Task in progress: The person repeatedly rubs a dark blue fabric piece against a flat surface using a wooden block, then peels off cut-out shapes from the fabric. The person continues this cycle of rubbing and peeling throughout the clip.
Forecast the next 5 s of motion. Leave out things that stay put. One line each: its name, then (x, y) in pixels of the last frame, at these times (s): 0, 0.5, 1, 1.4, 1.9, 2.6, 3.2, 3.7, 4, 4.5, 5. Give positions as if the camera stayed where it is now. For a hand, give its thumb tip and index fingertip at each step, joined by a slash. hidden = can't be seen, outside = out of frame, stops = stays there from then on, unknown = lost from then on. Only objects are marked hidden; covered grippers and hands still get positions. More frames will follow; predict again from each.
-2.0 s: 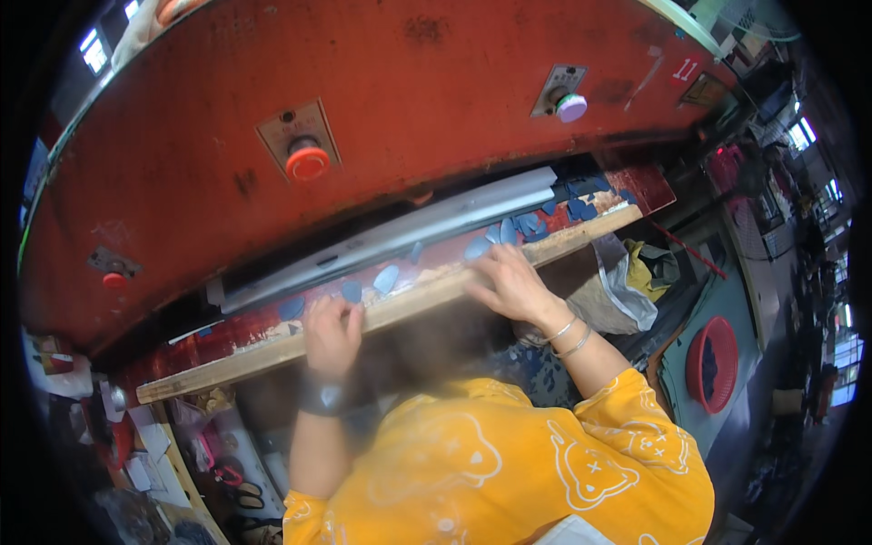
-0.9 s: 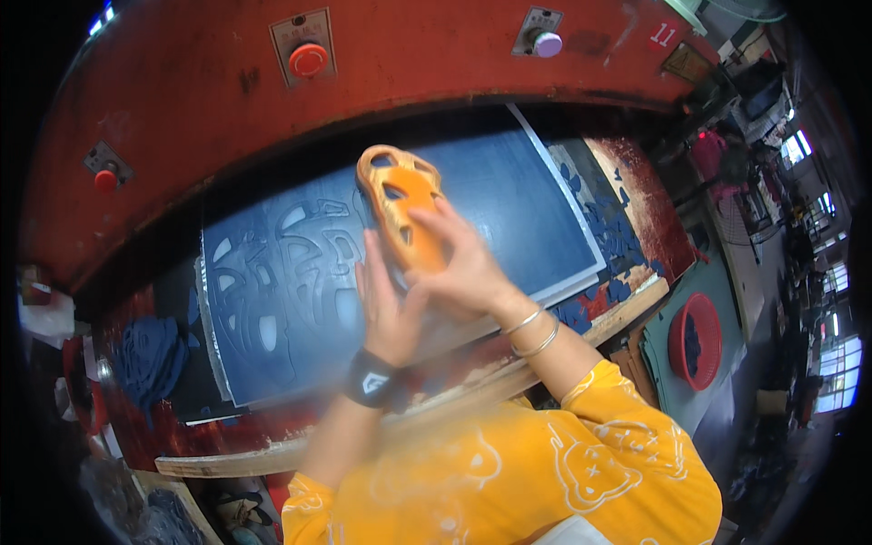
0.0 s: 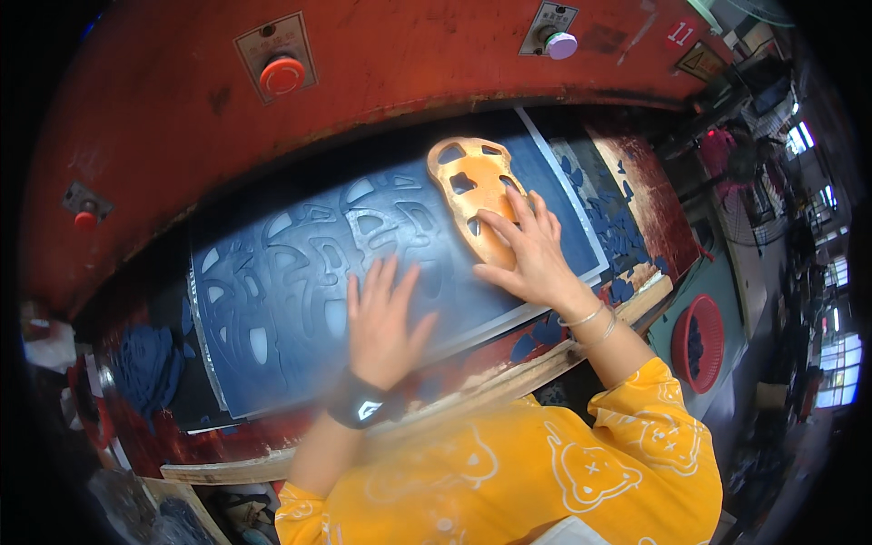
orange cutting die: (482, 202) (520, 274) (520, 274) (520, 274) (520, 274) (483, 211) (582, 211) (587, 233) (610, 231) stops
large dark blue fabric sheet: (392, 262) (400, 295) (404, 305) (407, 312) (411, 321) (394, 253) (394, 253) (383, 268) (381, 257) stops
sliding press table with wooden edge: (395, 283) (421, 303) (414, 314) (418, 309) (406, 306) (397, 273) stops
bunch of blue fabric cut-outs: hidden hidden hidden hidden hidden hidden hidden (510, 241) (501, 220) (522, 205) (323, 76)
left hand: (428, 316)/(414, 268) (437, 401)/(433, 398) (428, 399)/(419, 401) (423, 401)/(413, 403) (423, 408)/(407, 413) (502, 270)/(444, 221) (486, 308)/(480, 242) (522, 303)/(527, 277) (503, 208)/(501, 203) (535, 204)/(530, 176) (311, 48)/(312, 34)
right hand: (483, 265)/(485, 214) (631, 181)/(662, 154) (588, 318)/(599, 284) (523, 373)/(522, 354) (527, 385)/(524, 367) (472, 259)/(477, 193) (633, 207)/(577, 181) (581, 262)/(583, 220) (533, 270)/(543, 243) (537, 238)/(548, 221) (564, 244)/(558, 240)

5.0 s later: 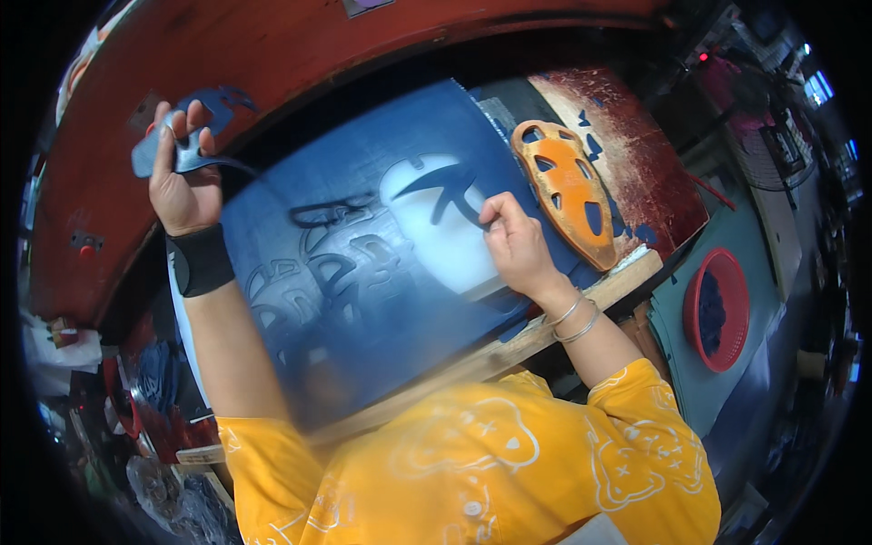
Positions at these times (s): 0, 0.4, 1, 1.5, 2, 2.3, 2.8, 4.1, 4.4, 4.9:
bunch of blue fabric cut-outs: (188, 136) (362, 262) (320, 254) (307, 246) (310, 251) (326, 249) (92, 216) (198, 274) (119, 199) (182, 231)
left hand: (161, 128)/(171, 105) (410, 356)/(454, 298) (290, 239)/(304, 212) (297, 236)/(313, 213) (309, 260)/(313, 211) (319, 256)/(324, 211) (67, 250)/(70, 213) (167, 269)/(172, 241) (97, 205)/(98, 187) (172, 225)/(153, 216)
right hand: (494, 220)/(485, 216) (496, 226)/(486, 218) (464, 227)/(463, 203) (379, 250)/(387, 236) (324, 306)/(350, 264) (355, 275)/(372, 267) (416, 257)/(434, 265) (268, 333)/(267, 322) (305, 355)/(307, 334) (280, 249)/(290, 239)

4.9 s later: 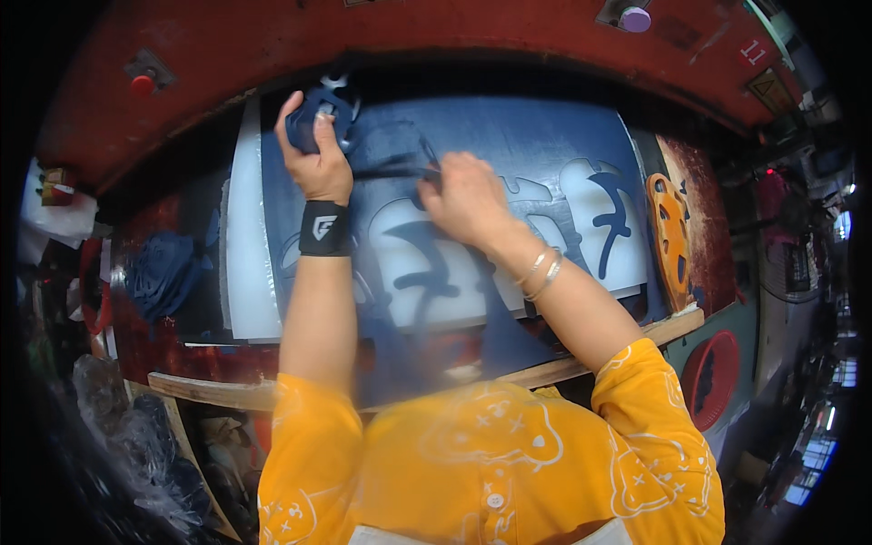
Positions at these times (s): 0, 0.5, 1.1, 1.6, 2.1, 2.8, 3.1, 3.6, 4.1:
bunch of blue fabric cut-outs: (327, 119) (323, 99) (326, 149) (377, 173) (353, 195) (378, 181) (364, 183) (334, 179) (329, 173)
left hand: (318, 105)/(295, 83) (298, 108)/(289, 86) (399, 173)/(422, 134) (424, 214)/(439, 173) (405, 230)/(396, 204) (425, 215)/(425, 174) (424, 209)/(423, 177) (399, 165)/(396, 136) (379, 160)/(378, 129)
right hand: (426, 191)/(438, 185) (484, 215)/(497, 192) (462, 235)/(458, 191) (454, 219)/(458, 180) (452, 211)/(443, 202) (456, 207)/(449, 190) (459, 212)/(458, 184) (439, 199)/(433, 181) (439, 198)/(438, 192)

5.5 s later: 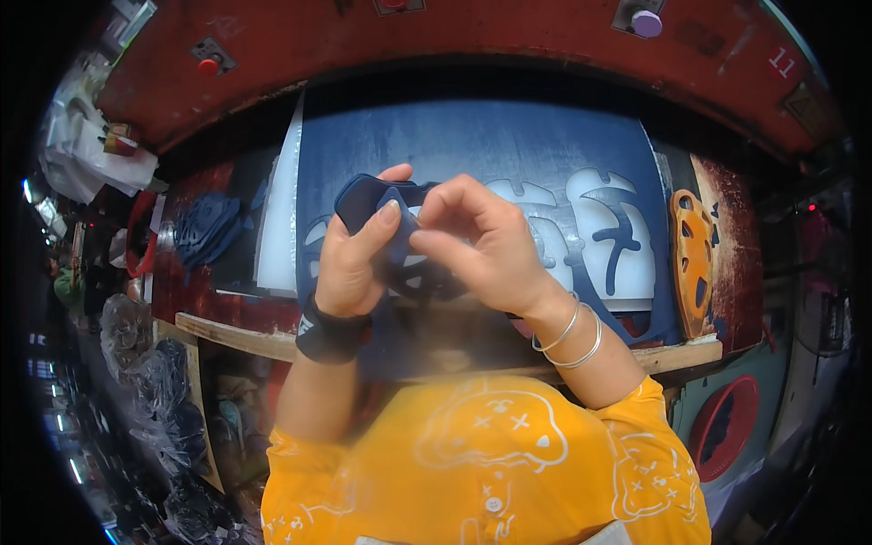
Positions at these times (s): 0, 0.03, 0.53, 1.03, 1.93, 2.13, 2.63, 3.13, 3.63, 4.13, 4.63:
large dark blue fabric sheet: (477, 218) (477, 218) (477, 218) (477, 218) (477, 218) (477, 218) (477, 218) (480, 226) (456, 225) (441, 219) (441, 219)
bunch of blue fabric cut-outs: (386, 218) (385, 219) (387, 232) (389, 234) (394, 206) (420, 209) (333, 120) (295, 234) (330, 264) (261, 218) (269, 242)
left hand: (394, 201)/(398, 166) (391, 206)/(398, 168) (402, 249)/(397, 197) (413, 226)/(419, 183) (407, 198)/(394, 155) (434, 201)/(422, 158) (341, 82)/(332, 56) (303, 239)/(310, 207) (376, 388)/(402, 330) (257, 181)/(276, 149) (287, 248)/(299, 197)
right hand: (414, 235)/(421, 215) (418, 237)/(422, 221) (428, 247)/(432, 226) (433, 247)/(438, 229) (456, 235)/(456, 229) (457, 214)/(461, 210) (445, 409)/(460, 384) (448, 379)/(436, 357) (411, 352)/(412, 340) (433, 345)/(429, 336) (292, 286)/(320, 245)

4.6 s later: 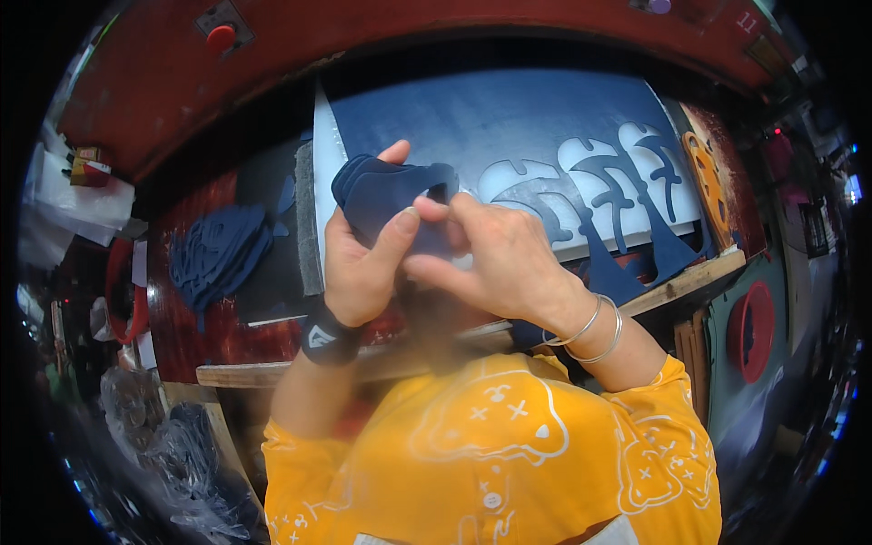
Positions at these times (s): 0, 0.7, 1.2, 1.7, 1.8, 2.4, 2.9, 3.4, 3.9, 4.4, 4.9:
bunch of blue fabric cut-outs: (392, 207) (386, 228) (386, 197) (262, 185) (182, 199) (222, 252) stops
single blue fabric cut-out: hidden hidden hidden (445, 225) (466, 234) (461, 290) (449, 275) (448, 281) (451, 284) (453, 283) (466, 293)
left hand: (415, 214)/(404, 155) (421, 251)/(394, 168) (431, 218)/(394, 139) (243, 155)/(269, 123) (126, 157)/(139, 130) (338, 229)/(330, 195) (366, 176)/(396, 186) (370, 169)/(401, 190) (408, 190)/(401, 176) (462, 198)/(446, 198) (437, 219)/(443, 213)
right hand: (411, 268)/(433, 212) (421, 301)/(451, 264) (412, 273)/(443, 246) (439, 243)/(461, 233) (462, 244)/(482, 237) (510, 283)/(528, 284) (409, 213)/(412, 172) (421, 215)/(413, 205) (517, 237)/(494, 229) (478, 176)/(476, 151) (470, 178)/(456, 165)

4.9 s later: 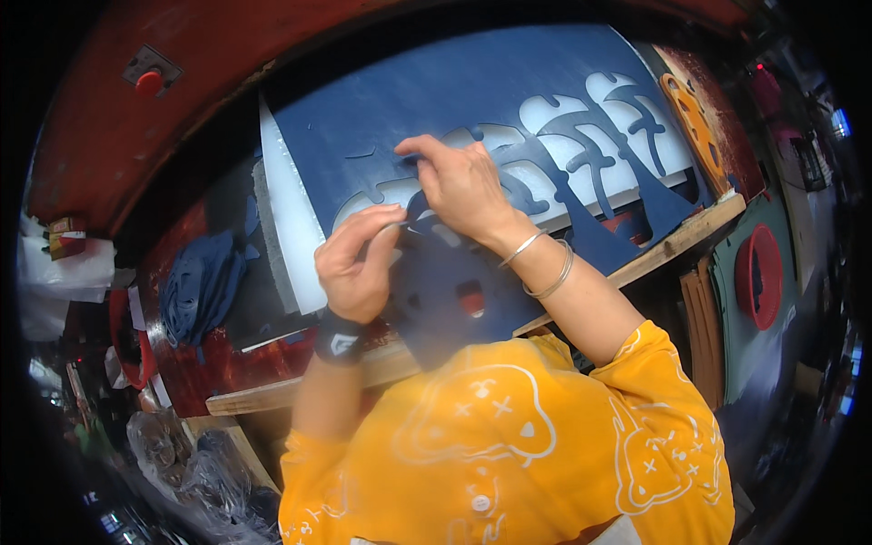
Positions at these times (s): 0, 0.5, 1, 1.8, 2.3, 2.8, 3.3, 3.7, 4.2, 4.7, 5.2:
single blue fabric cut-out: (447, 283) (425, 287) (425, 275) (419, 268) (409, 226) (346, 231) (367, 235) (407, 174) (404, 168) (423, 174) (430, 198)
left hand: (389, 218)/(394, 210) (280, 264)/(289, 282) (336, 249)/(347, 281) (248, 184)/(205, 156) (444, 286)/(442, 246) (346, 258)/(345, 214) (383, 259)/(383, 225) (389, 242)/(390, 214) (356, 230)/(385, 246) (362, 226)/(386, 240) (415, 218)/(406, 183)
right hand: (424, 164)/(407, 153) (402, 198)/(387, 171) (357, 289)/(340, 249) (491, 172)/(480, 157) (492, 201)/(480, 188) (392, 297)/(401, 256) (396, 299)/(411, 260) (423, 161)/(431, 163) (395, 158)/(409, 140) (408, 258)/(463, 198) (419, 245)/(427, 238)

